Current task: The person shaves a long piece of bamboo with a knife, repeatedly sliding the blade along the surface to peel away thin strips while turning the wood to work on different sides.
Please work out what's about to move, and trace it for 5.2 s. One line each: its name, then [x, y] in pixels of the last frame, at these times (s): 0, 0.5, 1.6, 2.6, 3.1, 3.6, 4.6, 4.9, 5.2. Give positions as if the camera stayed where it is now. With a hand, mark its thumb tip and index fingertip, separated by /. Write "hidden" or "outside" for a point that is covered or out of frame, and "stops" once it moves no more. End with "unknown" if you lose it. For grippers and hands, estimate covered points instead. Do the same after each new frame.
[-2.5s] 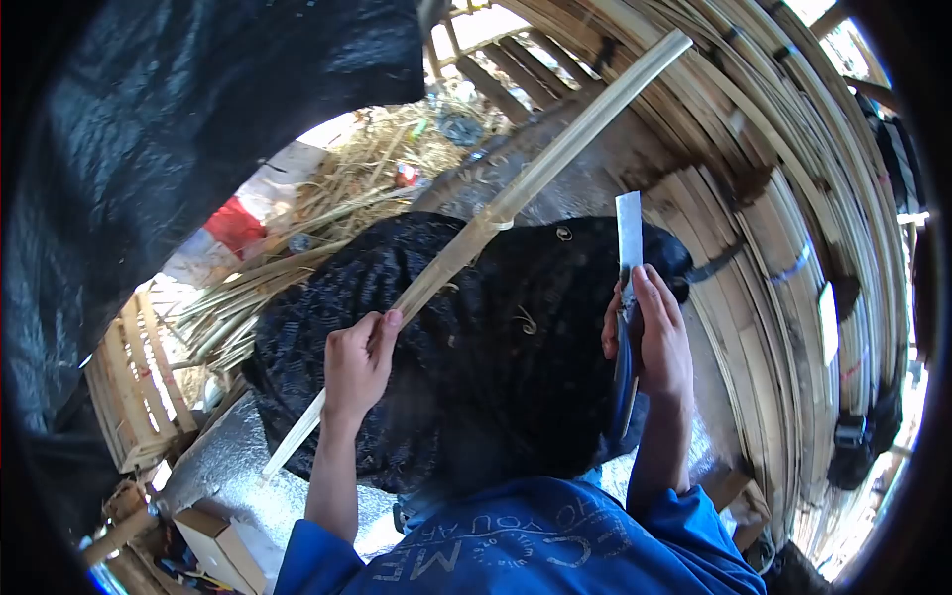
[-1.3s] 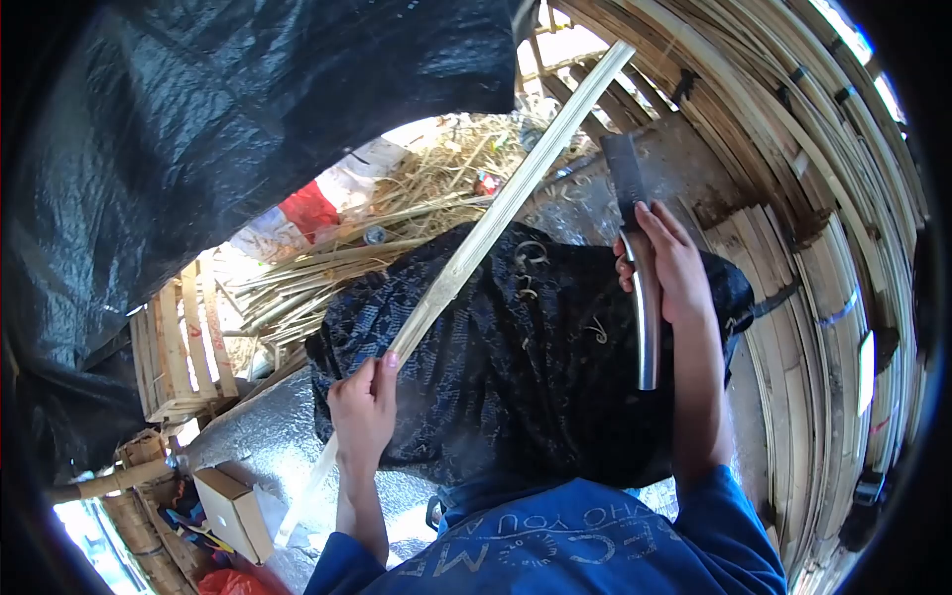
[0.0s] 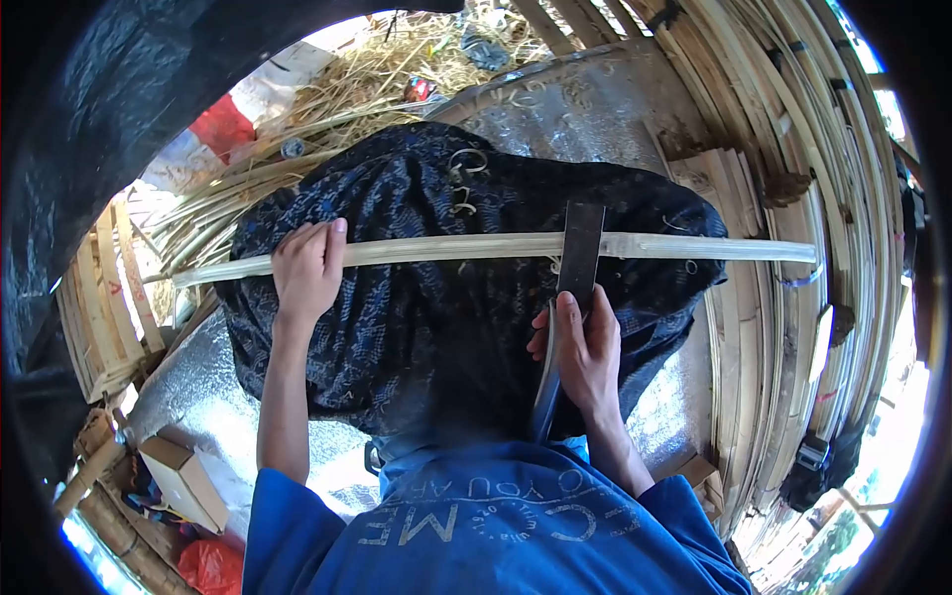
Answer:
long pale bamboo strip: [488, 245] [502, 251] [525, 264] [522, 256] [522, 256] [525, 249] [525, 249] [521, 254] [519, 255]
broad-bladed metal knife: [568, 305] [609, 297] [611, 286] [631, 297] [610, 292] [612, 284] [613, 288] [601, 286] [597, 283]
left hand: [339, 221]/[333, 242] [379, 220]/[367, 246] [376, 217]/[364, 247] [371, 218]/[360, 246] [391, 214]/[375, 239] [602, 386]/[587, 344] [574, 352]/[559, 345] [398, 203]/[380, 232] [403, 211]/[382, 246]
right hand: [571, 290]/[562, 299] [619, 269]/[592, 282] [610, 255]/[602, 276] [626, 269]/[621, 295] [625, 263]/[594, 279] [620, 252]/[591, 273] [592, 276]/[587, 296] [575, 278]/[580, 302] [571, 275]/[581, 299]

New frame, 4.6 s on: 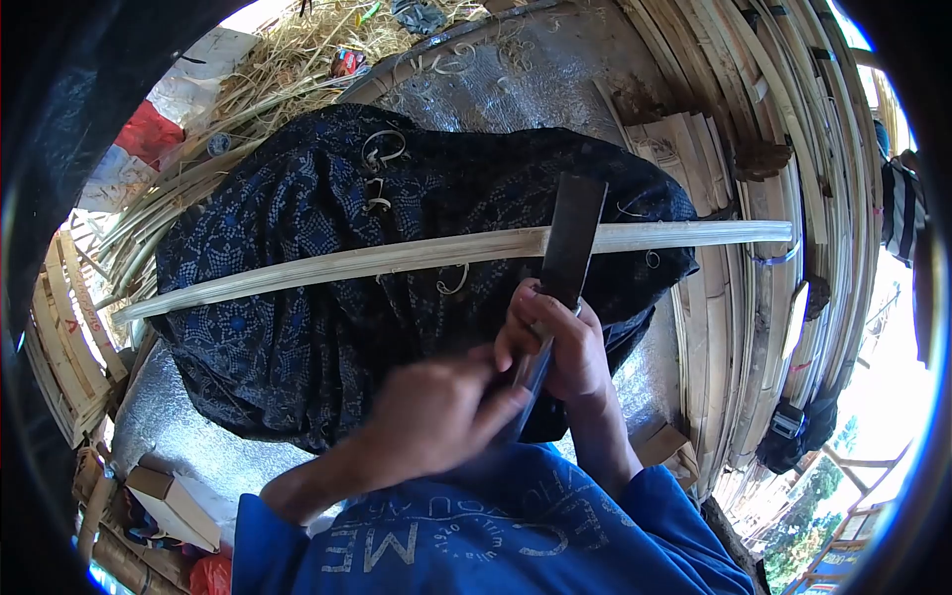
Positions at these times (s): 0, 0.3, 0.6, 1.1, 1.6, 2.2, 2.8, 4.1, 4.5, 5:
long pale bamboo strip: [451, 250] [450, 247] [450, 246] [445, 249] [452, 245] [449, 241] [449, 236] [487, 284] stops
broad-bladed metal knife: [553, 297] [540, 293] [536, 288] [532, 275] [533, 273] [533, 276] [539, 293] [553, 312] [580, 312] [556, 327]
left hand: [508, 377]/[492, 366] [294, 217]/[283, 250] [305, 222]/[291, 262] [301, 224]/[294, 255] [302, 223]/[294, 256] [302, 221]/[294, 253] [295, 227]/[290, 259] [400, 318]/[353, 340] stops
right hand: [527, 286]/[522, 309] [508, 286]/[516, 313] [504, 279]/[517, 307] [506, 278]/[524, 302] [507, 278]/[526, 298] [507, 278]/[530, 300] [541, 286]/[510, 293] [560, 280]/[551, 307] [593, 283]/[575, 307] [568, 295]/[560, 314]

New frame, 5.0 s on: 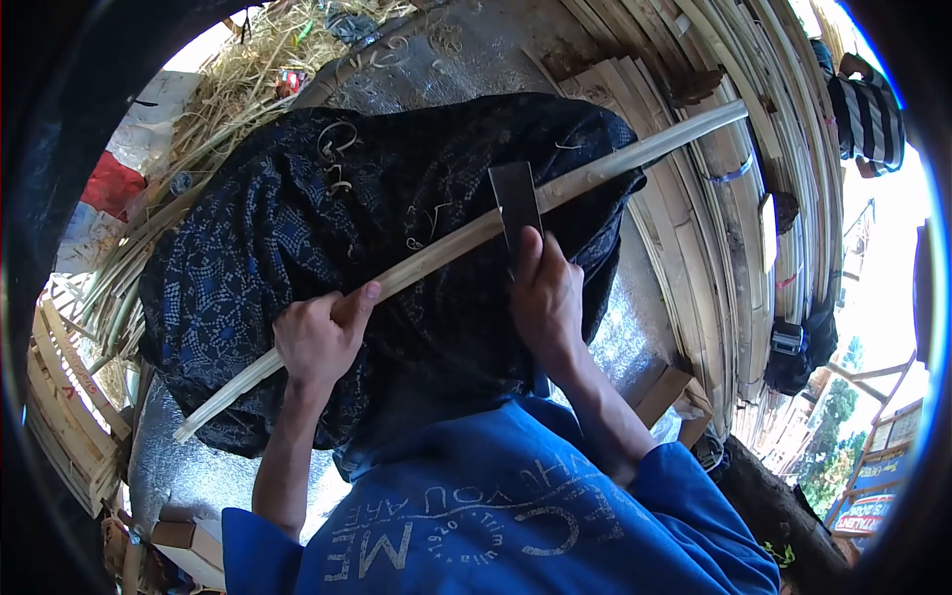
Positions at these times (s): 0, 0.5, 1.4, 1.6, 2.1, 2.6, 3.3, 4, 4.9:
broad-bladed metal knife: [527, 265] [526, 258] [480, 275] [423, 322] [549, 255] [544, 258] [526, 258] [550, 248] [534, 245]
left hand: [375, 284]/[339, 321] [372, 287]/[338, 327] [336, 274]/[333, 322] [326, 281]/[329, 320] [330, 282]/[329, 317] [295, 302]/[298, 331] [416, 239]/[407, 271] [513, 239]/[499, 204] [462, 228]/[452, 233]
right hand: [530, 229]/[528, 254] [529, 227]/[524, 257] [464, 271]/[477, 278] [409, 307]/[434, 318] [547, 233]/[529, 243] [542, 232]/[536, 261] [517, 238]/[521, 250] [556, 220]/[526, 243] [536, 214]/[513, 244]

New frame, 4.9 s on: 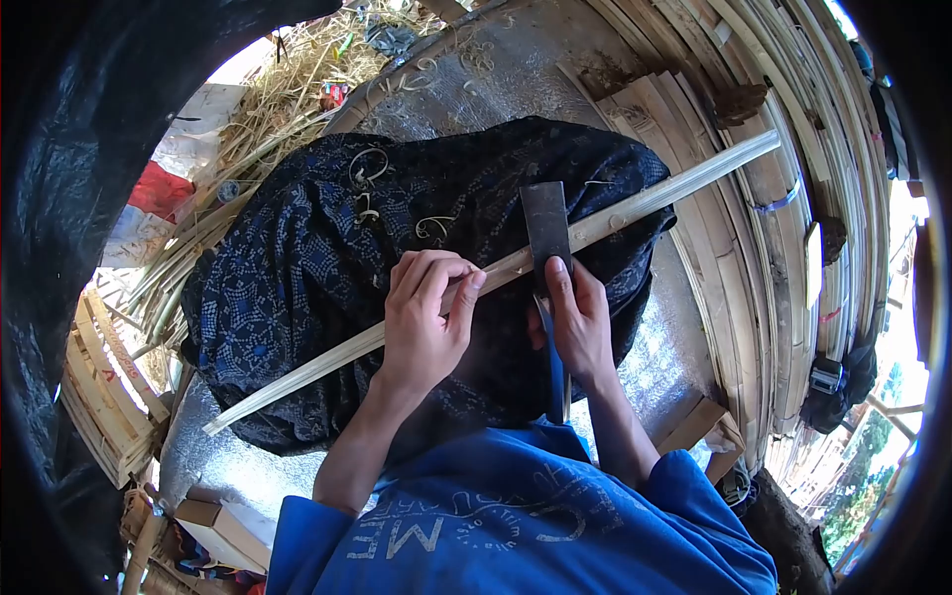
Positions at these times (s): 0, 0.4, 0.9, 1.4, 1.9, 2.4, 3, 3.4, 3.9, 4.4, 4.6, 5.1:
long pale bamboo strip: [492, 275] [475, 288] [479, 274] [480, 274] [479, 274] [468, 288] [431, 280] [441, 271] [443, 271] [439, 273] [438, 277] [453, 267]
broad-bladed metal knife: [553, 287] [555, 286] [547, 293] [545, 293] [543, 292] [551, 292] [543, 294] [535, 300] [523, 299] [534, 310] [550, 306] [540, 295]
left hand: [478, 271]/[468, 276] [308, 301]/[304, 291] [493, 288]/[492, 264] [497, 277]/[492, 275] [495, 278]/[488, 279] [464, 302]/[453, 299] [356, 320]/[337, 326] [304, 316]/[304, 327] [299, 308]/[302, 328] [298, 308]/[300, 332] [298, 320]/[301, 335] [309, 298]/[312, 327]
right hand: [555, 257]/[535, 284] [560, 256]/[538, 280] [546, 262]/[524, 281] [541, 262]/[521, 281] [537, 261]/[520, 280] [553, 259]/[533, 279] [543, 265]/[527, 278] [531, 285]/[525, 279] [527, 270]/[505, 280] [542, 282]/[494, 282] [562, 280]/[513, 284] [513, 284]/[517, 314]

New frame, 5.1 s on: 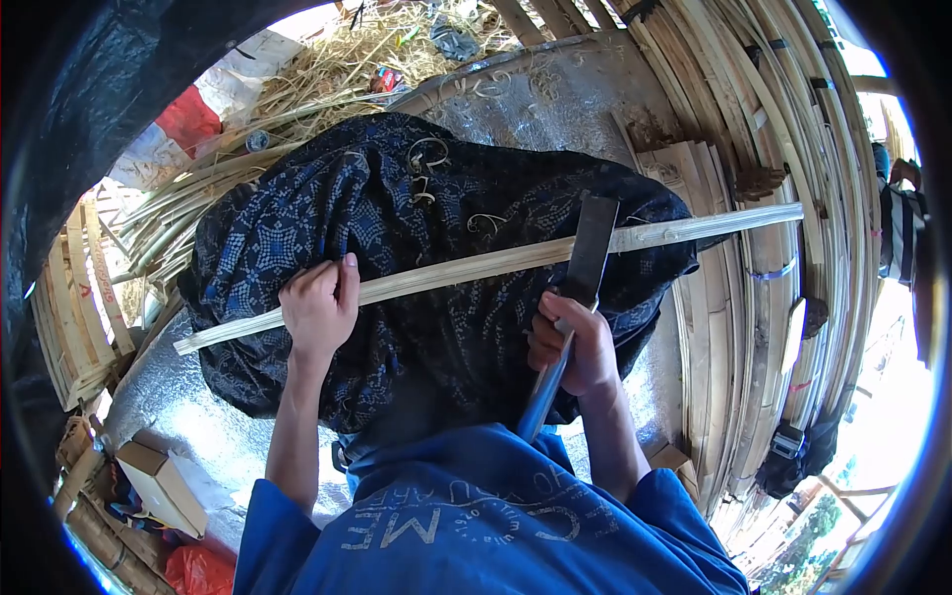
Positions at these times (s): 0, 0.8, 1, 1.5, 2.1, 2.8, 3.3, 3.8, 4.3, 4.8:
long pale bamboo strip: [488, 265] [513, 261] [518, 260] [519, 259] [521, 255] [509, 265] [511, 270] [521, 262] [498, 253] [504, 255]
broad-bladed metal knife: [576, 302] [605, 298] [608, 294] [602, 290] [590, 295] [611, 288] [590, 286] [585, 291] [594, 292] [590, 301]
left hand: [349, 257]/[341, 287] [352, 256]/[343, 289] [375, 259]/[361, 295] [373, 256]/[360, 295] [371, 256]/[358, 294] [334, 268]/[326, 297] [332, 265]/[325, 297] [332, 265]/[324, 295] [320, 237]/[307, 271] [321, 235]/[310, 264]
right hand: [554, 288]/[552, 315] [598, 281]/[590, 293] [606, 273]/[596, 289] [601, 263]/[593, 284] [591, 264]/[573, 283] [609, 262]/[608, 273] [587, 258]/[593, 278] [585, 260]/[590, 279] [603, 259]/[576, 280] [609, 273]/[573, 284]

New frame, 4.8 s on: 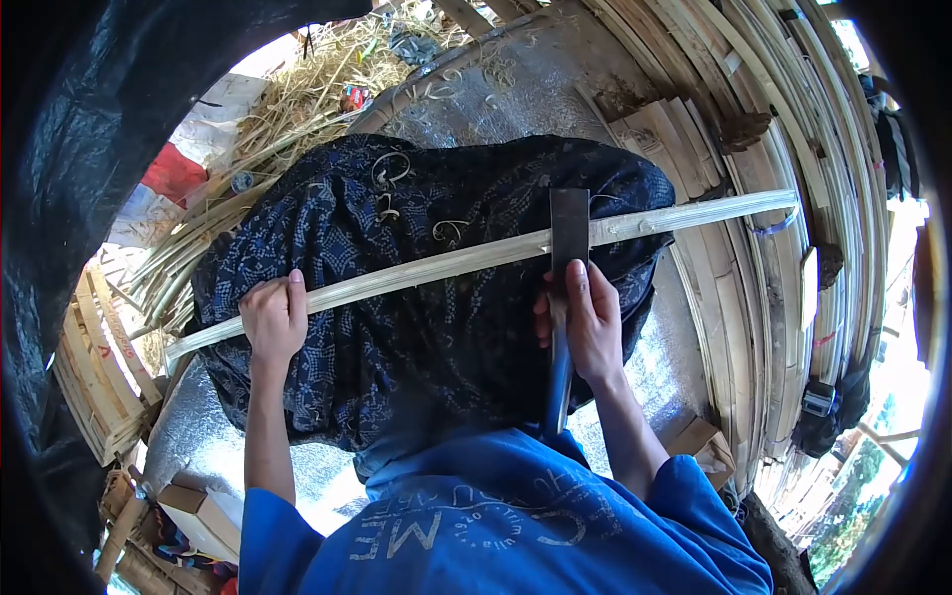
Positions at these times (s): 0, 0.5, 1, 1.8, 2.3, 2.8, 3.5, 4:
long pale bamboo strip: [479, 257] [476, 257] [469, 258] [461, 261] [454, 264] [440, 267] stops
broad-bladed metal knife: [567, 293] [557, 286] [547, 283] [537, 287] [535, 287] [531, 275] [516, 282] [515, 280]
right hand: [582, 261]/[548, 277] [555, 252]/[544, 280] [538, 257]/[539, 277] [538, 253]/[523, 284] [536, 258]/[519, 281] [533, 243]/[518, 266] [516, 256]/[497, 275] [519, 255]/[490, 293]

